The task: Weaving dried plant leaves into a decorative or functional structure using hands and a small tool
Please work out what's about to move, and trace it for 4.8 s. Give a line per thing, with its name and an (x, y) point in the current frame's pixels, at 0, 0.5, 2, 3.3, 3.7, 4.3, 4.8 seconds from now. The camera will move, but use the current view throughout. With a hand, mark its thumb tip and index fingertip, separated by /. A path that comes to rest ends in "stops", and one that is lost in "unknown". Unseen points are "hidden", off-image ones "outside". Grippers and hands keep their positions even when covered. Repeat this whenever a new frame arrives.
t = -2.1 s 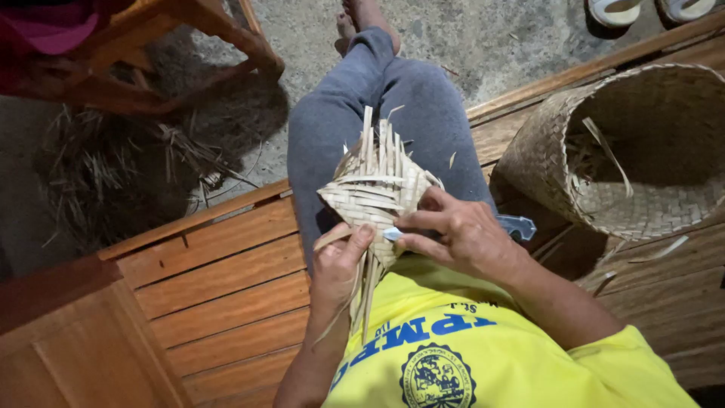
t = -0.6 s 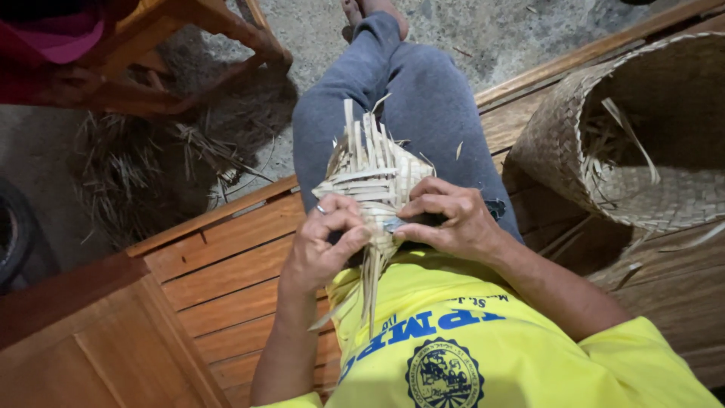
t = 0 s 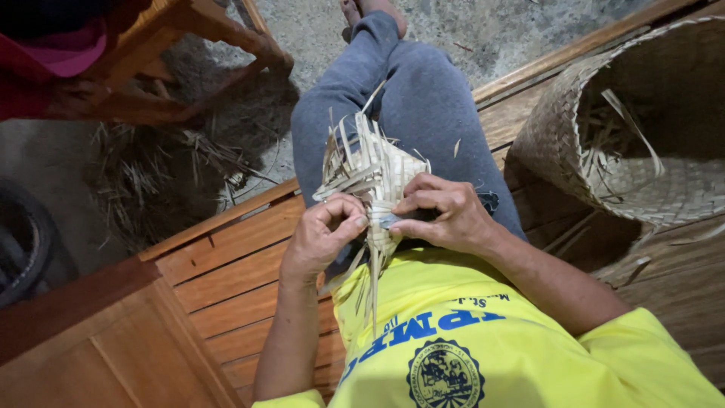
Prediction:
small knife with dark handle: (390, 221) (391, 220) (410, 218) stops

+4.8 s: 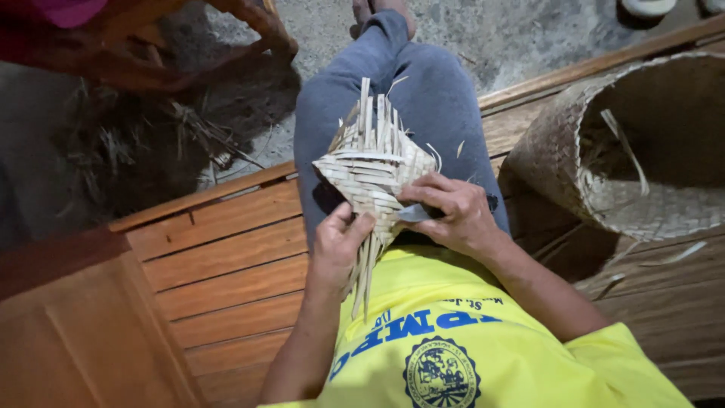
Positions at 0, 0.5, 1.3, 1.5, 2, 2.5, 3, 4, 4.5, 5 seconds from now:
small knife with dark handle: (415, 213) (400, 241) (409, 245) (423, 239) (384, 224) (383, 219) (384, 216) stops
left hand: (376, 214)/(376, 207) (387, 210)/(381, 220) (369, 207)/(365, 206) (364, 211)/(362, 210) (368, 225)/(371, 217) (353, 229)/(358, 223) (352, 226)/(349, 230) (343, 227)/(337, 232) (345, 227)/(339, 235) (348, 223)/(343, 229)
right hand: (402, 220)/(398, 197) (398, 222)/(385, 214) (412, 219)/(413, 208) (425, 232)/(409, 212) (395, 233)/(390, 212) (391, 228)/(390, 212) (395, 225)/(389, 208) (395, 223)/(391, 206) stops

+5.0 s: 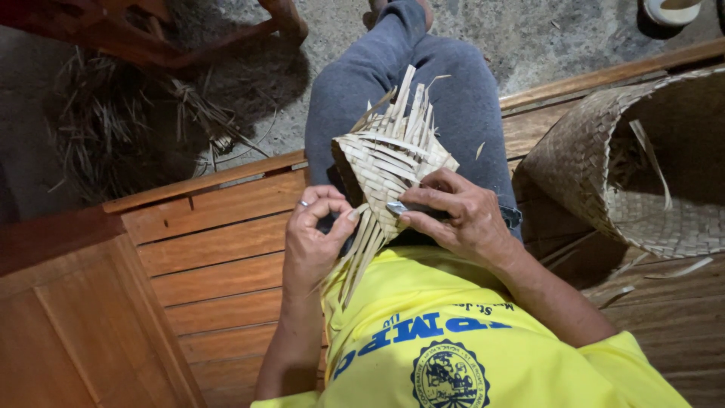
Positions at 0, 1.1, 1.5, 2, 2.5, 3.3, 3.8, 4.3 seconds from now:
small knife with dark handle: (398, 209) (405, 232) (401, 236) (452, 265) (463, 287) (403, 214) (399, 218) (399, 219)
left hand: (356, 215)/(350, 220) (378, 196)/(370, 210) (378, 197)/(371, 208) (363, 192)/(359, 208) (390, 228)/(340, 152) (369, 200)/(363, 177) (382, 209)/(362, 173) (375, 206)/(365, 178)
right hand: (405, 217)/(401, 197) (395, 232)/(381, 210) (390, 229)/(377, 217) (451, 243)/(428, 237) (453, 279)/(428, 254) (413, 225)/(409, 200) (410, 228)/(404, 210) (411, 228)/(403, 212)

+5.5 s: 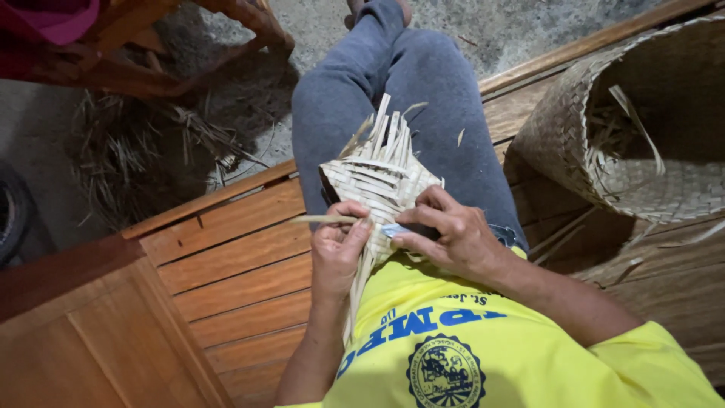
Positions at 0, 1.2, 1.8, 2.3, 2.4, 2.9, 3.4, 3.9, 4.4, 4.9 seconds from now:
small knife with dark handle: (394, 231) (411, 231) (409, 230) (409, 230) (408, 228) (417, 224) (425, 223) (424, 224) (416, 260) (404, 264)
left hand: (367, 219)/(362, 212) (365, 232)/(363, 239) (365, 223)/(357, 231) (373, 224)/(367, 231) (373, 223)/(368, 228) (380, 214)/(378, 220) (379, 215)/(373, 221) (374, 221)/(371, 222) (377, 221)/(337, 199) (384, 247)/(379, 235)
right hand: (395, 241)/(397, 221) (403, 239)/(414, 220) (402, 237)/(411, 219) (403, 238)/(412, 220) (403, 236)/(413, 218) (405, 238)/(412, 215) (409, 233)/(408, 213) (410, 233)/(408, 215) (405, 260)/(402, 226) (395, 245)/(384, 230)

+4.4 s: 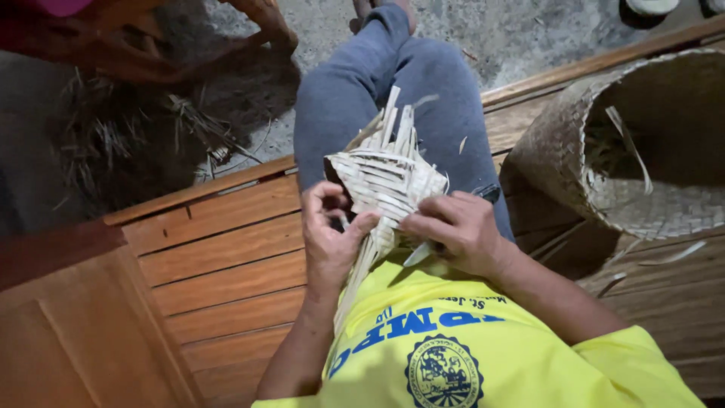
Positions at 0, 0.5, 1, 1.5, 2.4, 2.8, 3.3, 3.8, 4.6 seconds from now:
small knife with dark handle: (418, 254) (408, 257) (470, 261) (402, 239) (399, 237) (399, 237) (399, 237) (398, 237) (393, 245)
left hand: (381, 214)/(341, 191) (385, 241)/(380, 228) (384, 237)/(381, 222) (348, 235)/(345, 196) (352, 252)/(347, 258) (342, 235)/(337, 241) (349, 232)/(343, 239) (359, 220)/(352, 226) (375, 208)/(371, 226)
right hand: (408, 253)/(405, 220) (401, 237)/(389, 222) (460, 270)/(446, 231) (401, 252)/(387, 225) (400, 246)/(384, 225) (398, 245)/(386, 225) (399, 246)/(387, 225) (396, 249)/(384, 224) (381, 241)/(371, 221)

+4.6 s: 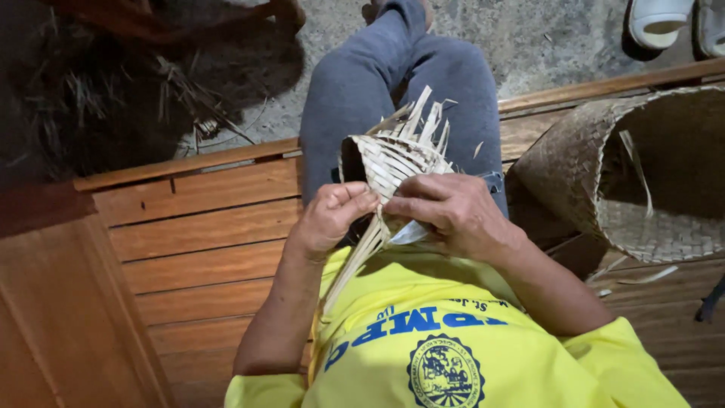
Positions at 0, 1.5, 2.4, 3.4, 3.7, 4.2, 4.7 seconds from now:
small half-woven leaf basket: (393, 168) (406, 186) stops
small knife with dark handle: (409, 233) (489, 294) (454, 269) (428, 234) (418, 238) (414, 236) (422, 238)
left hand: (386, 197)/(380, 214) (381, 210)/(379, 230) (409, 258)/(400, 212) (377, 222)/(379, 199) (386, 218)/(374, 180) (398, 226)/(371, 173) (391, 222)/(364, 182)
right hand: (398, 228)/(387, 207) (493, 273)/(463, 253) (435, 280)/(435, 254) (439, 251)/(436, 226) (431, 252)/(423, 232) (428, 248)/(421, 233) (436, 250)/(424, 229)

